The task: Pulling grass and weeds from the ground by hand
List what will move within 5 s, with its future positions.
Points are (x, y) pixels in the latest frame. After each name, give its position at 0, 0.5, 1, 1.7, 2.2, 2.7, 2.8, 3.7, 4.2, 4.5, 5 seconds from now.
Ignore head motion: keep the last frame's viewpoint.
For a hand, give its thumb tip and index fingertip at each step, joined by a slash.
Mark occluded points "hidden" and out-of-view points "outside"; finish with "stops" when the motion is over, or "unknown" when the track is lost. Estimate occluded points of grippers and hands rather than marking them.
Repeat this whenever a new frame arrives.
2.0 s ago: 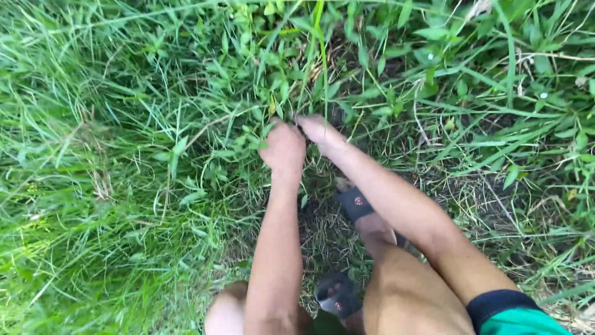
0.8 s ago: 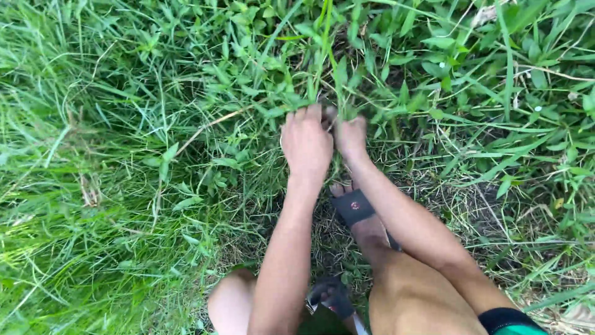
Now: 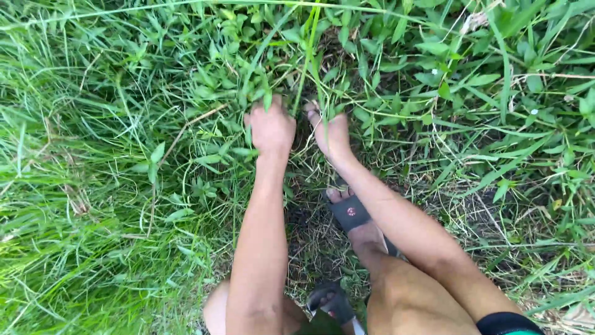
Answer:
bunch of leafy green weeds: (302, 86) (304, 99) (331, 112) (268, 117) (287, 140) (283, 148) (280, 152) (287, 143) (291, 138) (303, 119) (283, 108)
left hand: (279, 107)/(280, 101) (311, 127)/(311, 124) (330, 150)/(325, 131) (266, 149)/(258, 146) (291, 178)/(291, 176) (286, 195)/(279, 189) (285, 196)/(277, 192) (289, 196)/(270, 176) (285, 192)/(273, 174) (309, 158)/(309, 142) (286, 133)/(281, 144)
right hand: (311, 113)/(308, 107) (313, 92)/(304, 97) (334, 113)/(332, 107) (275, 130)/(279, 131) (294, 158)/(289, 160) (291, 163)/(286, 161) (289, 167)/(284, 164) (288, 167)/(283, 142) (300, 147)/(307, 148) (316, 123)/(311, 127) (300, 112)/(296, 116)

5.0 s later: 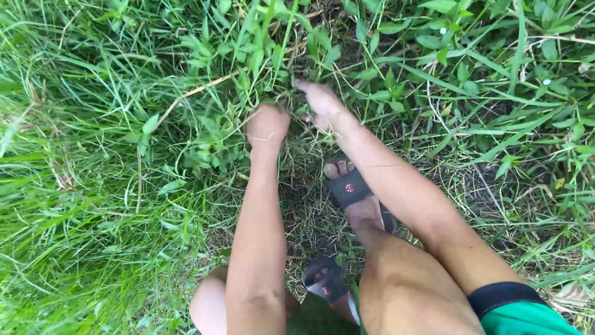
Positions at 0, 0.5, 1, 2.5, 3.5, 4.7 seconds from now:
bunch of leafy green weeds: (279, 76) (280, 85) (294, 114) (275, 99) (264, 72) (285, 94)
left hand: (282, 103)/(277, 116) (294, 112)/(293, 111) (314, 154)/(308, 150) (280, 145)/(273, 123) (275, 95)/(274, 87) (303, 100)/(298, 96)
right hand: (297, 81)/(292, 86) (293, 74)/(289, 79) (313, 109)/(300, 119) (294, 100)/(286, 100) (281, 86)/(266, 86) (294, 107)/(286, 110)

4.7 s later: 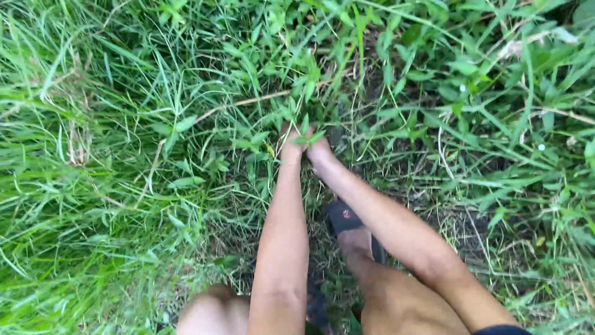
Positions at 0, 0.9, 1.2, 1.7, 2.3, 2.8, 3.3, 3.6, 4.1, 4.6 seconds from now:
bunch of leafy green weeds: (299, 112) (299, 114) (298, 135) (273, 151) hidden hidden hidden hidden hidden hidden
left hand: (317, 120)/(312, 115) (313, 132)/(304, 130) (298, 146)/(293, 154) (268, 164)/(270, 165) unknown
right hand: (306, 125)/(297, 127) (299, 146)/(293, 145) (300, 165)/(297, 167) (278, 181)/(270, 183) unknown

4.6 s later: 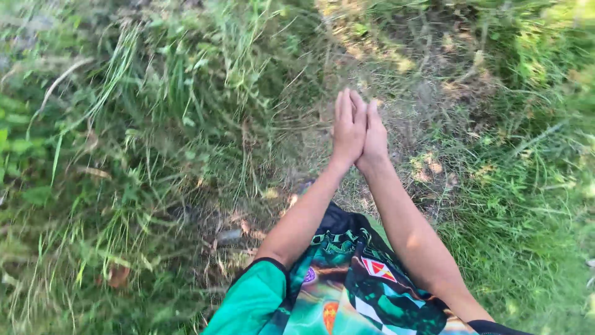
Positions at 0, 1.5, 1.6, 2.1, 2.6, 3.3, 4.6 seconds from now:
left hand: (361, 103)/(346, 87) (335, 171)/(322, 153) (319, 169)/(301, 151) (348, 162)/(333, 145) (336, 161)/(342, 145) (334, 193)/(337, 192) (335, 161)/(340, 160)
right hand: (371, 102)/(351, 91) (371, 132)/(357, 127) (367, 138)/(353, 133) (368, 155)/(356, 149) (343, 157)/(335, 148) (331, 199)/(331, 197) (338, 176)/(340, 169)

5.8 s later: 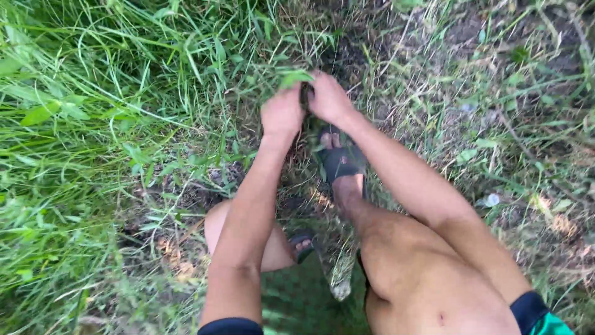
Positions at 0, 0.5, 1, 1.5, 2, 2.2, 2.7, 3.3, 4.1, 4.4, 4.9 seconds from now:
clump of grass with roots: (297, 82) (302, 81) (275, 88) (274, 97) (291, 71) (341, 52) (315, 67) (264, 72) (272, 75) (282, 69) (316, 79)
left hand: (293, 104)/(292, 75) (291, 87)/(291, 75) (264, 95)/(260, 98) (279, 112)/(279, 117) (295, 103)/(293, 93) (330, 97)/(334, 82) (313, 78)/(316, 74) (258, 75)/(268, 77) (271, 83)/(276, 81) (282, 99)/(277, 79) (315, 125)/(315, 90)
right hand: (310, 93)/(307, 78) (319, 93)/(310, 90) (277, 84)/(270, 90) (278, 90)/(277, 101) (320, 62)/(312, 60) (372, 33)/(364, 37) (317, 93)/(318, 81) (274, 112)/(270, 97) (319, 62)/(314, 32) (278, 86)/(277, 85) (327, 66)/(321, 70)

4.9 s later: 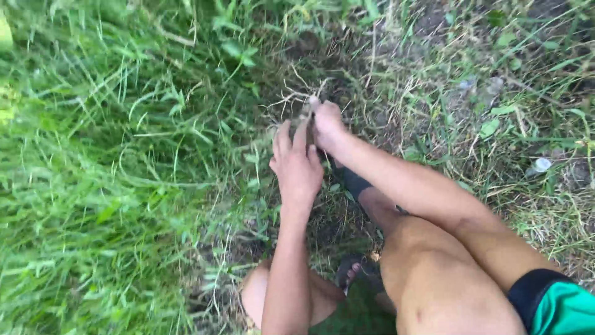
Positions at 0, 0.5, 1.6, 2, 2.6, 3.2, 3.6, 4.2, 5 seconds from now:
clump of grass with roots: (303, 110) (324, 80) (253, 63) (258, 82) (262, 62) (272, 78) (274, 68) (350, 63) (265, 92)
left hand: (313, 150)/(302, 121) (324, 113)/(328, 111) (246, 80)/(242, 76) (271, 92)/(272, 97) (270, 79)/(261, 68) (268, 101)/(256, 83) (275, 97)/(263, 80) (292, 84)/(278, 54) (261, 99)/(263, 103)
right hand: (312, 95)/(308, 100) (328, 53)/(334, 65) (262, 73)/(269, 80) (255, 79)/(254, 86) (264, 67)/(260, 75) (267, 82)/(272, 97) (274, 68)/(273, 80) (358, 58)/(353, 66) (261, 81)/(262, 93)

